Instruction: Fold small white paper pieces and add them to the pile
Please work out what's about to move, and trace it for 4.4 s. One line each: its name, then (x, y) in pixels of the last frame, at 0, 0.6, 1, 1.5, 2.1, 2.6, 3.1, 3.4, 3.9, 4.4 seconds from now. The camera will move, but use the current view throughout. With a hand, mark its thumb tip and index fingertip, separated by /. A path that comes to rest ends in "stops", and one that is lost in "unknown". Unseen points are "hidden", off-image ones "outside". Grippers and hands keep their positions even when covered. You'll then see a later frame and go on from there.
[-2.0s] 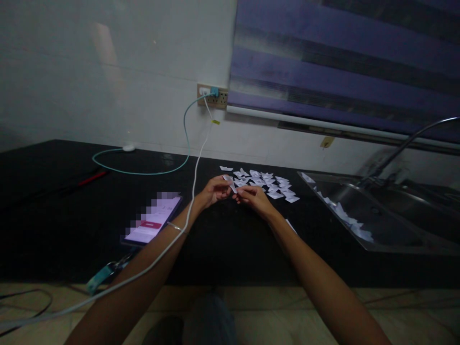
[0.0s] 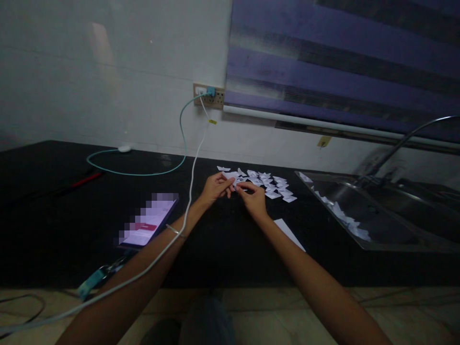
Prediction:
left hand: (238, 179)/(231, 184) (239, 181)/(234, 181) (232, 180)/(229, 180) (230, 185)/(229, 184) (234, 184)/(230, 187) (238, 184)/(231, 174) (239, 188)/(232, 180) (235, 188)/(230, 179) (235, 188)/(229, 181) (234, 188)/(229, 175)

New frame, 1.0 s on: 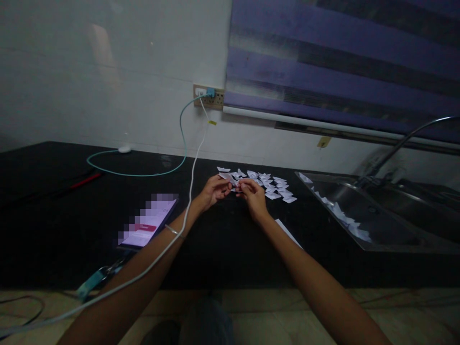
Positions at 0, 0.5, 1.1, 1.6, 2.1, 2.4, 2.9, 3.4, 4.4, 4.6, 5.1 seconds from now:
small white folded paper: (231, 180) (228, 182) (229, 180) (234, 180) (232, 181) (231, 183) (231, 183) (229, 181) (234, 186) stops
left hand: (231, 181)/(229, 181) (230, 186)/(229, 185) (234, 185)/(229, 187) (238, 185)/(231, 175) (238, 189)/(232, 180) (234, 189)/(230, 180) (234, 189)/(229, 181) (234, 189)/(228, 175) (235, 186)/(232, 182) stops
right hand: (238, 184)/(238, 184) (233, 192)/(231, 195) (231, 192)/(231, 194) (242, 187)/(239, 188) (236, 190)/(232, 189) (233, 190)/(232, 188) (233, 189)/(234, 188) (233, 189)/(234, 187) (238, 186)/(240, 183) (240, 185)/(240, 182) (242, 184)/(239, 181)

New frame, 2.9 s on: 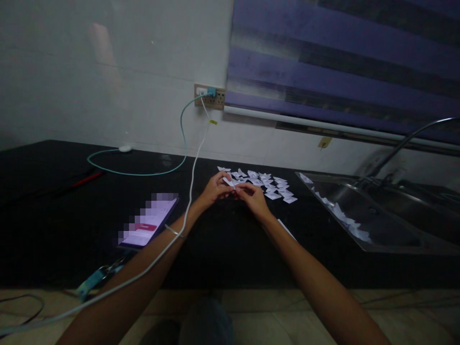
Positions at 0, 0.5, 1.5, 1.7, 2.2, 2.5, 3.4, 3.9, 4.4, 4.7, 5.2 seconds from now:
left hand: (235, 189)/(229, 181) (235, 188)/(229, 175) (236, 185)/(232, 182) (238, 186)/(238, 183) (238, 185)/(239, 182) (236, 184)/(237, 183) (237, 186)/(235, 195) stops
right hand: (234, 189)/(234, 188) (234, 189)/(235, 187) (239, 186)/(240, 183) (240, 185)/(241, 182) (242, 184)/(240, 181) (241, 186)/(239, 183) (241, 184)/(242, 179) (240, 187)/(244, 183) (240, 186)/(244, 186) (237, 189)/(241, 186) (236, 188)/(239, 187)

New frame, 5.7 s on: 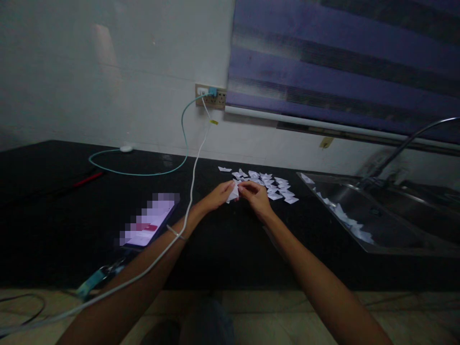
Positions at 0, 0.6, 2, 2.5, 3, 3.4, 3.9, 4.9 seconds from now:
small white folded paper: (234, 192) (231, 194) (235, 192) (235, 191) (239, 189) (242, 183) (236, 180) (235, 189)
left hand: (238, 184)/(238, 194) (237, 184)/(238, 200) (239, 188)/(236, 198) (237, 186)/(235, 195) (237, 181)/(242, 191) (242, 188)/(246, 180) (237, 179)/(239, 187) (237, 184)/(233, 195)

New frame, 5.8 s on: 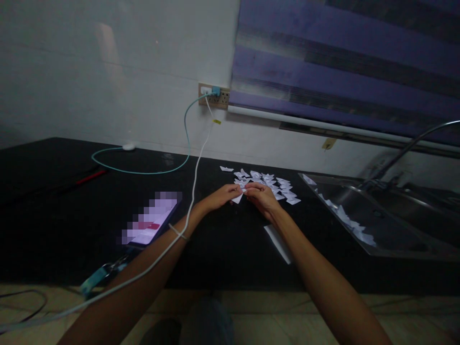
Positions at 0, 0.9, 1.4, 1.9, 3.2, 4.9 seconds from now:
left hand: (244, 192)/(241, 198) (243, 186)/(239, 194) (246, 189)/(247, 196) (242, 187)/(241, 195) (242, 189)/(243, 195) (241, 203)/(246, 204)

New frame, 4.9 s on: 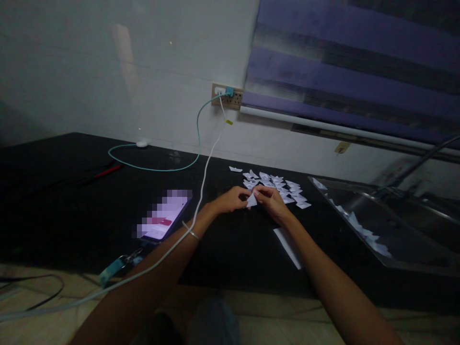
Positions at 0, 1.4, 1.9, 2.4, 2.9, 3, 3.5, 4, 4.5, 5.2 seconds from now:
small white folded paper: (252, 199) (249, 192) (251, 192) (250, 190) (250, 194) (250, 194) (249, 194) (249, 195) (249, 191) (250, 187)
left hand: (250, 204)/(255, 205) (251, 197)/(251, 194) (249, 197)/(250, 193) (251, 188)/(255, 193) (255, 192)/(252, 204) (255, 189)/(253, 202) (253, 189)/(249, 199) (254, 190)/(248, 194) (251, 187)/(248, 182) (252, 187)/(249, 190)
right hand: (253, 192)/(253, 194) (246, 191)/(251, 185) (252, 196)/(249, 191) (254, 191)/(251, 190) stops

